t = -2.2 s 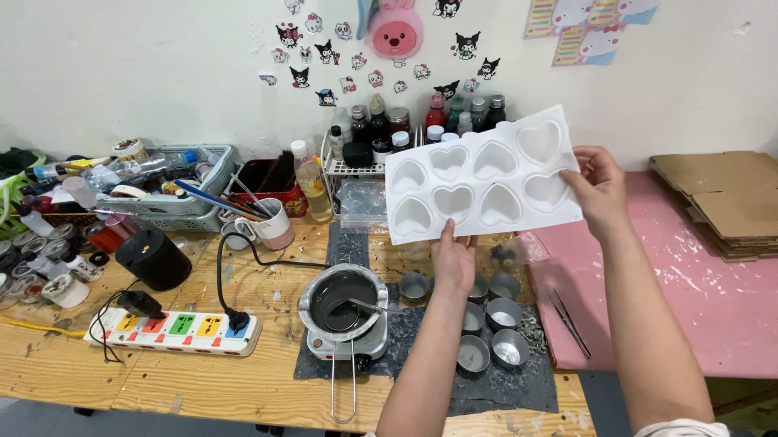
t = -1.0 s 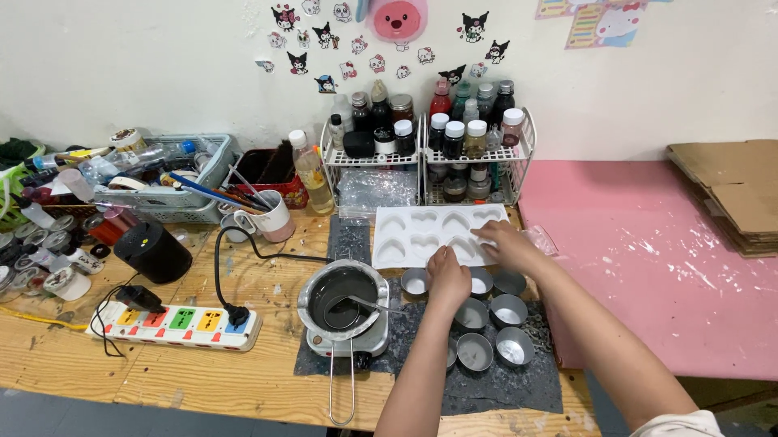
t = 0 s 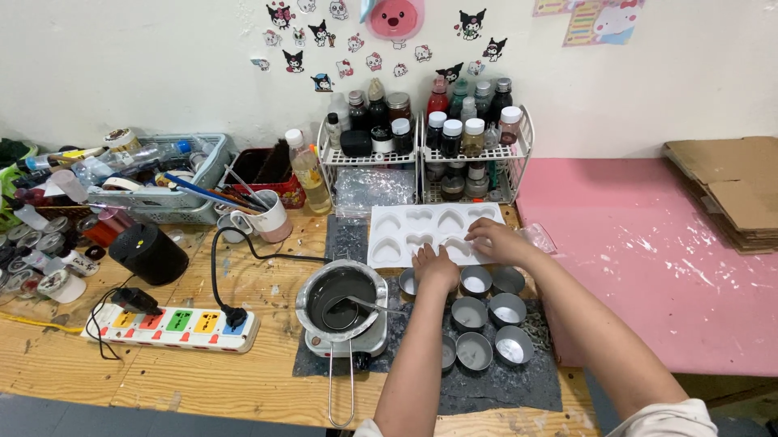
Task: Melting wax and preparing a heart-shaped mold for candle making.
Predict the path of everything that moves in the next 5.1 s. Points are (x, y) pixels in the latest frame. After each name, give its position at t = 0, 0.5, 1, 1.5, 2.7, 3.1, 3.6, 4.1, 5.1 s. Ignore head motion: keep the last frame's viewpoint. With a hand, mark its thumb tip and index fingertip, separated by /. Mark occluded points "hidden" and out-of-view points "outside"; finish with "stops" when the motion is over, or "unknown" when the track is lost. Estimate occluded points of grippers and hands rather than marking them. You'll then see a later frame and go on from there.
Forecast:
metal tweezers: hidden (574, 314) (482, 241) (457, 239) (536, 244) (618, 270) (612, 308) (586, 298) (567, 305)
left hand: (451, 267)/(439, 243) (447, 270)/(441, 244) (452, 277)/(442, 247) (456, 283)/(443, 248) (464, 269)/(444, 243) (496, 300)/(492, 267) (491, 339)/(494, 313) (452, 400)/(473, 400) (345, 387)/(375, 380)
right hand: (473, 248)/(467, 243) (570, 322)/(594, 322) (491, 247)/(493, 241) (465, 241)/(470, 242) (540, 255)/(540, 240) (617, 290)/(617, 277) (613, 322)/(617, 306) (585, 313)/(592, 307) (559, 247)/(569, 247)

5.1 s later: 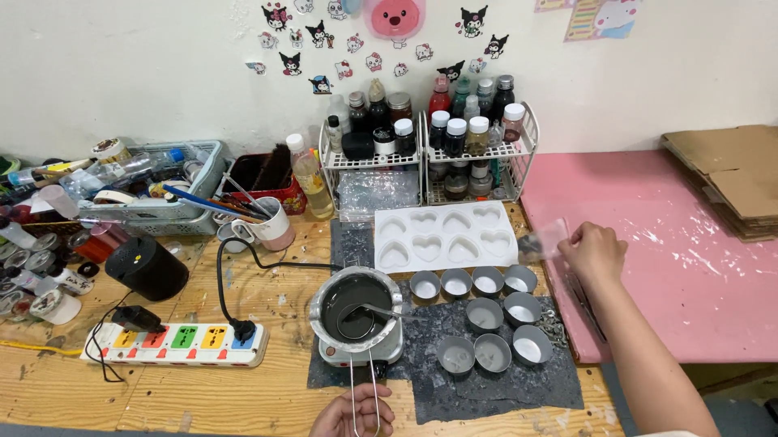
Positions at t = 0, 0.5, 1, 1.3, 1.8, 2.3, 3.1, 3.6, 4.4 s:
small clear plastic bag: (542, 240) (567, 240) (534, 242) stops
metal spoon: (381, 312) (381, 312) (381, 312) (376, 306) (377, 291) (370, 313) (375, 302) (375, 299) (362, 296)
small round metal tin cup: (355, 323) (355, 323) (355, 323) (355, 323) (355, 323) (355, 323) (364, 306) (368, 310) (353, 304)
left hand: (356, 399)/(386, 390) (351, 398)/(384, 393) (362, 381)/(385, 386) (359, 384)/(368, 385) (321, 386)/(313, 369) (315, 383)/(307, 363) (314, 369)/(302, 344) (316, 372)/(304, 342) (320, 376)/(309, 348)
right hand: (563, 247)/(572, 247) (505, 246)/(520, 246) (443, 295)/(437, 269) (398, 327)/(381, 310) (384, 294)/(378, 287) (390, 317)/(374, 308) (392, 313)/(377, 300) (390, 299)/(377, 294) (383, 303)/(365, 296)

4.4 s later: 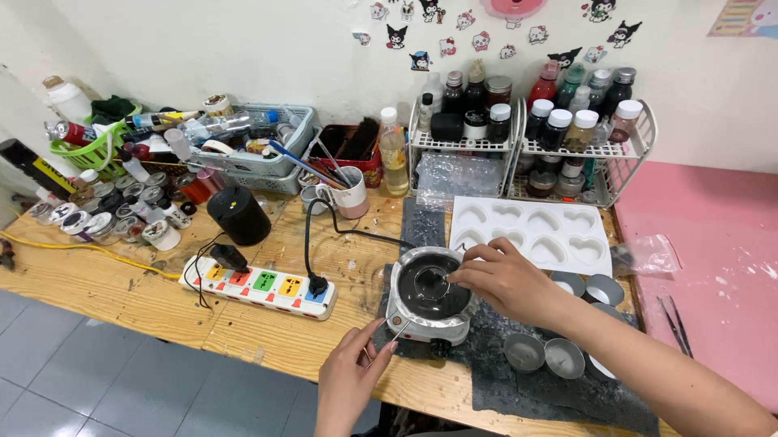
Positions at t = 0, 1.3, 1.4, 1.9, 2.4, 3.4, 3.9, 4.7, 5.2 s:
metal spoon: (442, 278) (444, 287) (441, 288) (448, 284) (436, 284) (450, 288) (459, 294) (460, 283) (475, 288)
small round metal tin cup: (430, 284) (424, 283) (423, 288) (435, 288) (432, 291) (435, 292) (430, 301) (423, 299) (423, 299)
right hand: (470, 289)/(452, 278) (470, 303)/(455, 290) (471, 304)/(456, 293) (474, 297)/(461, 284) (451, 294)/(442, 283) (467, 296)/(460, 287) (489, 271)/(481, 276) (476, 289)/(473, 277) (668, 309)/(685, 304)

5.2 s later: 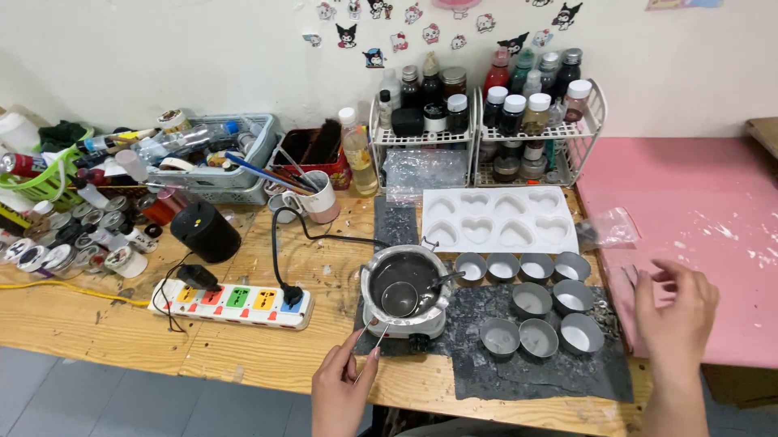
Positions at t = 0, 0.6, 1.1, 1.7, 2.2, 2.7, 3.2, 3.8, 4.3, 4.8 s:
metal tweezers: (632, 279) (631, 273) (546, 282) (397, 298) (428, 312) (439, 310) (444, 310) (463, 306) (463, 304) (451, 312)
small round metal tin cup: (399, 297) (399, 297) (399, 297) (414, 296) (422, 295) (428, 297) (432, 297) (441, 298) (435, 299) (427, 298)
right hand: (635, 278)/(649, 272) (645, 295)/(649, 295) (433, 290)/(445, 287) (453, 300)/(456, 293) (475, 311)/(476, 302) (480, 314)/(481, 303) (482, 315)/(483, 303) (485, 317)/(488, 306) (482, 317)/(481, 308) (478, 311)/(480, 301)

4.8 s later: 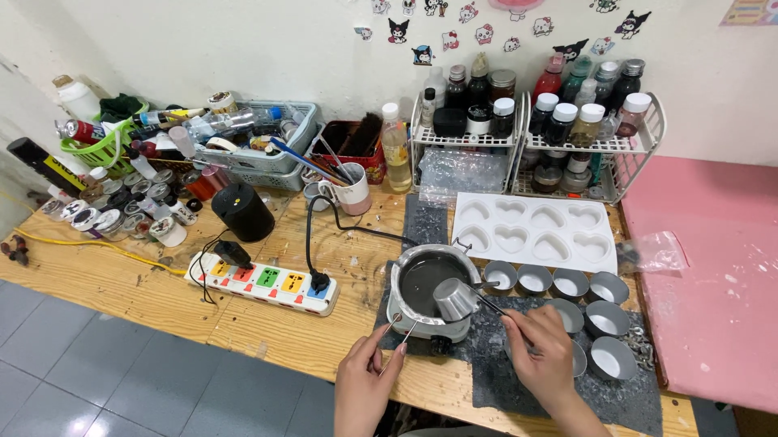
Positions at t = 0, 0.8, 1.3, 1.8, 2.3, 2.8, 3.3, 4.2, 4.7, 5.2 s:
metal tweezers: (494, 307) (512, 245) (545, 304) (528, 282) (506, 255) (492, 261) (694, 336) (661, 340) stops
metal spoon: (486, 285) (486, 285) (486, 285) (486, 285) (486, 285) (486, 285) (486, 285) (467, 284) (473, 275) (463, 271)
small round metal tin cup: (455, 300) (483, 254) (517, 311) (512, 309) stops
small round metal tin cup: (512, 351) (512, 351) (512, 351) (512, 351) (478, 270) (427, 285) stops
right hand: (507, 319)/(509, 309) (529, 254)/(534, 256) (558, 310)/(566, 312) (557, 339)/(559, 333) (530, 262)/(532, 258) (507, 273)/(510, 265) (690, 345)/(701, 341) (482, 292)/(474, 280) (503, 274)/(495, 268) (484, 271)/(478, 265)

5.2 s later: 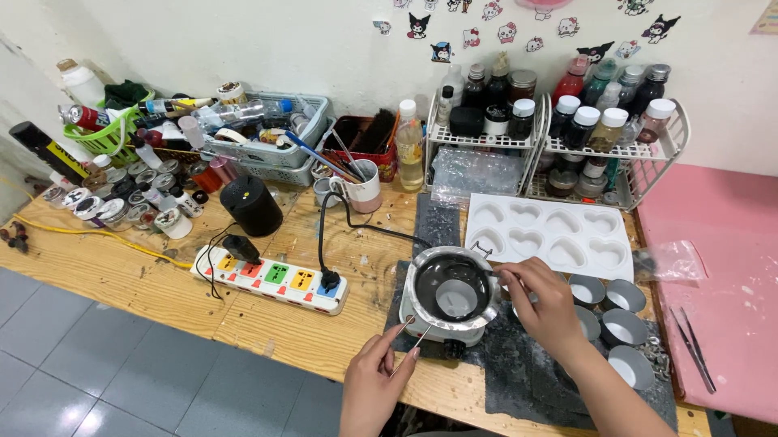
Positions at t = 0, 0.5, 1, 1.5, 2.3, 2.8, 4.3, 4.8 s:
metal spoon: (489, 273) (475, 266) (483, 254) (465, 265) (471, 263) (487, 254) (486, 290) (461, 301)
right hand: (507, 273)/(501, 266) (523, 250)/(511, 250) (515, 261)/(510, 253) (505, 238)/(492, 242) (493, 245)/(484, 246) (532, 237)/(520, 238) (508, 311)/(499, 298) (490, 322)/(480, 311)

